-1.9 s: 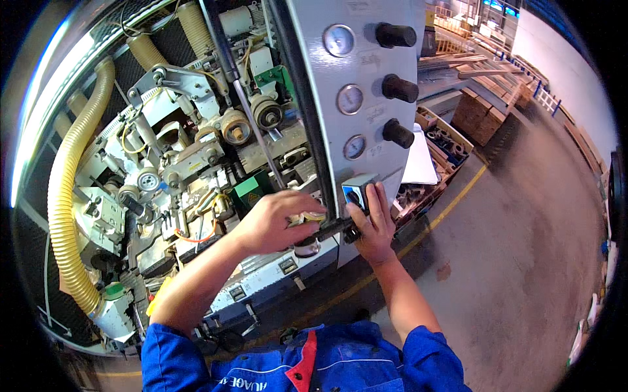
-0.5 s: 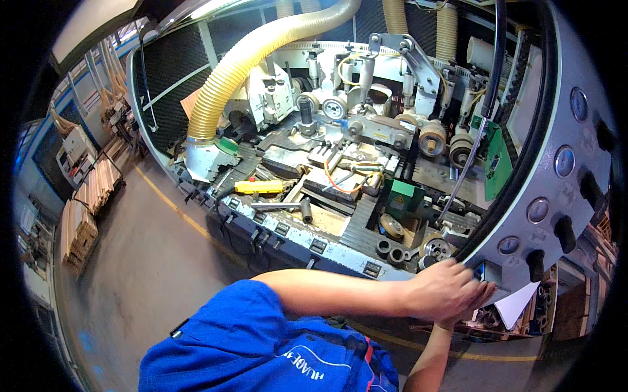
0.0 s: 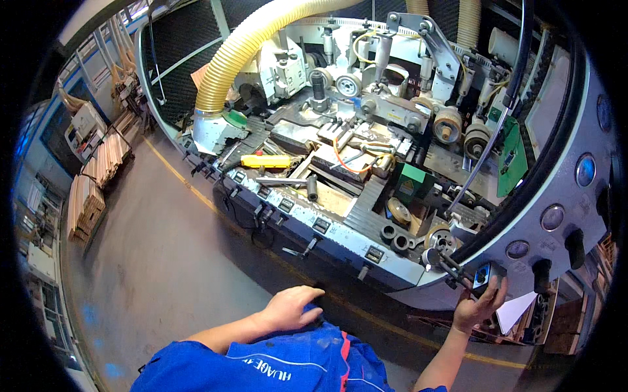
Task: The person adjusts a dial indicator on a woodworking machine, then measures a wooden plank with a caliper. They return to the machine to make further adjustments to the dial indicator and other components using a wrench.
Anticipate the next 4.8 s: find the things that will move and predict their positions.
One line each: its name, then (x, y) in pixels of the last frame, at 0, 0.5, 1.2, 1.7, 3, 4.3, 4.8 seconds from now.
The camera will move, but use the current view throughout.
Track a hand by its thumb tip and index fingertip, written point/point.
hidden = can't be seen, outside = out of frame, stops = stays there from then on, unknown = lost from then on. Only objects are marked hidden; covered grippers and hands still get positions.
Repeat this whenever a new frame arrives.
steel vernier caliper: hidden hidden hidden (583, 275) (583, 275) (572, 337) hidden
left hand: (320, 310)/(322, 291) (317, 323)/(332, 307) outside outside (576, 285)/(579, 279) unknown
right hand: (471, 280)/(495, 276) (404, 352)/(420, 351) outside outside (542, 382)/(541, 382) unknown

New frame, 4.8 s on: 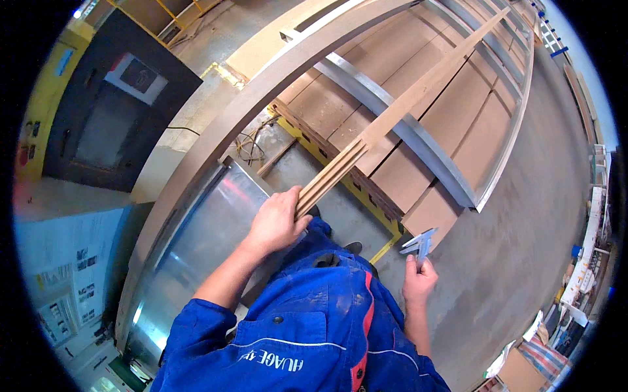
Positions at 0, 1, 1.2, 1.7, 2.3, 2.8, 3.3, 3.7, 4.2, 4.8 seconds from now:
steel vernier caliper: (422, 253) (420, 265) (425, 262) (421, 260) (416, 265) (419, 263) (421, 263) (419, 262) (420, 261) (407, 262)
long wooden plank with grooved end: (407, 101) (400, 113) (405, 116) (415, 121) (415, 122) (418, 121) (419, 120) (418, 117) (419, 118) (416, 125)
left hand: (307, 218)/(298, 188) (342, 214)/(331, 164) (349, 221)/(335, 168) (340, 177)/(348, 186) (335, 181)/(350, 192) (333, 198)/(351, 188) (330, 205)/(354, 187) (334, 216)/(348, 172) (328, 221)/(337, 185) (323, 227)/(332, 186)

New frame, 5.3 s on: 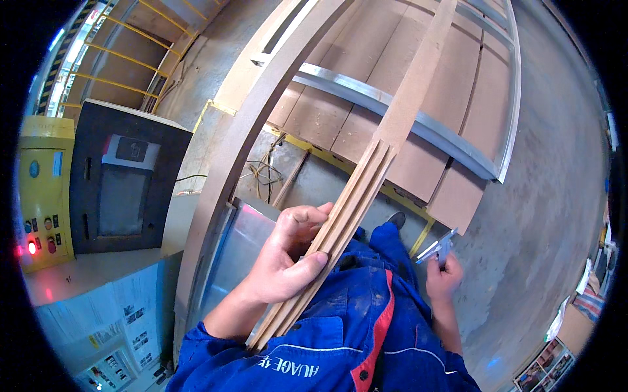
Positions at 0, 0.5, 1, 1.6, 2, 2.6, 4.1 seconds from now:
steel vernier caliper: (442, 253) (442, 253) hidden hidden hidden (443, 263) (438, 183)
long wooden plank with grooved end: (397, 122) (399, 115) (400, 104) (378, 111) (381, 113) (389, 96) (364, 135)
left hand: (326, 256)/(324, 214) (330, 262)/(325, 202) (332, 255)/(331, 186) (318, 232)/(320, 181) (328, 223)/(322, 182) (336, 199)/(335, 176) (291, 314)/(266, 299)
right hand: (431, 256)/(435, 262) (431, 257)/(435, 260) (435, 259)/(441, 254) (435, 264)/(439, 261) (435, 267)/(442, 266) (435, 267)/(439, 280) (432, 213)/(438, 220)

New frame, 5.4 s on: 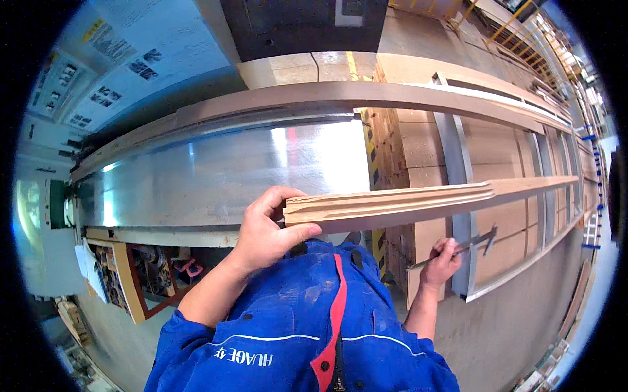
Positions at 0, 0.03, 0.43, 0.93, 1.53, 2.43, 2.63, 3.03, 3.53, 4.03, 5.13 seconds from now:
steel vernier caliper: (457, 249) (460, 247) (494, 235) (497, 238) (510, 226) (409, 286) (404, 307) (397, 309) (389, 304) stops
long wooden plank with grooved end: (476, 194) (477, 196) (474, 219) (471, 223) (481, 211) (436, 228) (437, 244) (446, 260) stops
left hand: (318, 230)/(305, 198) (318, 232)/(305, 201) (316, 246)/(305, 227) (320, 260)/(302, 227) (320, 256)/(304, 210) (310, 243)/(319, 245) (312, 266)/(328, 258) (308, 296)/(332, 277) (308, 297)/(332, 276) stops
right hand: (454, 239)/(442, 248) (457, 237)/(446, 246) (491, 227)/(479, 223) (492, 225)/(482, 222) (505, 209)/(495, 218) (392, 300)/(418, 289) (384, 314)/(413, 308) (379, 316)/(413, 310) (371, 310)/(407, 300) stops

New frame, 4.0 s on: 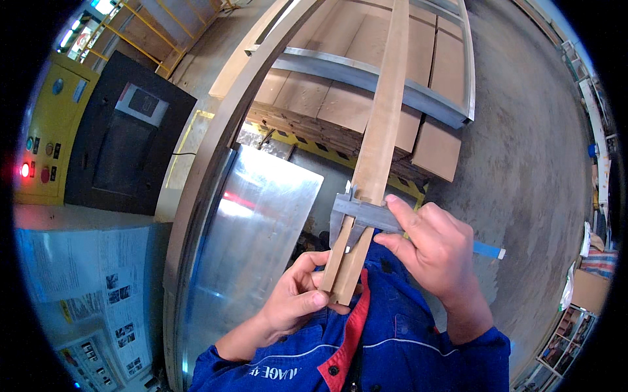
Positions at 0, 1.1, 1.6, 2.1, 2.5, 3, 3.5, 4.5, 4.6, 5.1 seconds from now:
steel vernier caliper: (391, 221) (391, 221) (424, 207) (412, 214) (408, 220) (406, 235) (404, 233) (405, 237) stops
right hand: (385, 243)/(393, 201) (384, 243)/(393, 202) (414, 228)/(430, 192) (404, 235)/(418, 199) (402, 242)/(413, 205) (404, 253)/(410, 218) (403, 251)/(411, 216) (398, 259)/(407, 218) stops

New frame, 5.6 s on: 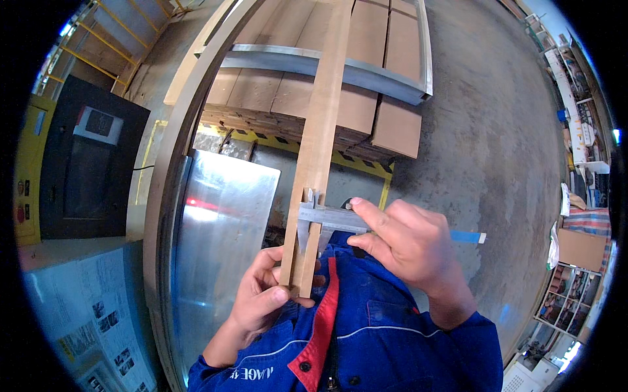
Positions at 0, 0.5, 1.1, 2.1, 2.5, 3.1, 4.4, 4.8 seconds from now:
steel vernier caliper: (365, 222) (366, 223) (364, 222) (363, 222) (362, 222) (361, 222) (360, 199) (313, 181)
long wooden plank with grooved end: (320, 127) (321, 126) (321, 124) (321, 125) (320, 126) (321, 125) (282, 54) (260, 84)
right hand: (360, 246)/(359, 205) (359, 247)/(360, 204) (359, 246)/(359, 204) (358, 246)/(358, 204) (359, 246)/(361, 204) (357, 246)/(360, 203) (351, 215)/(355, 182) (315, 200)/(317, 176)

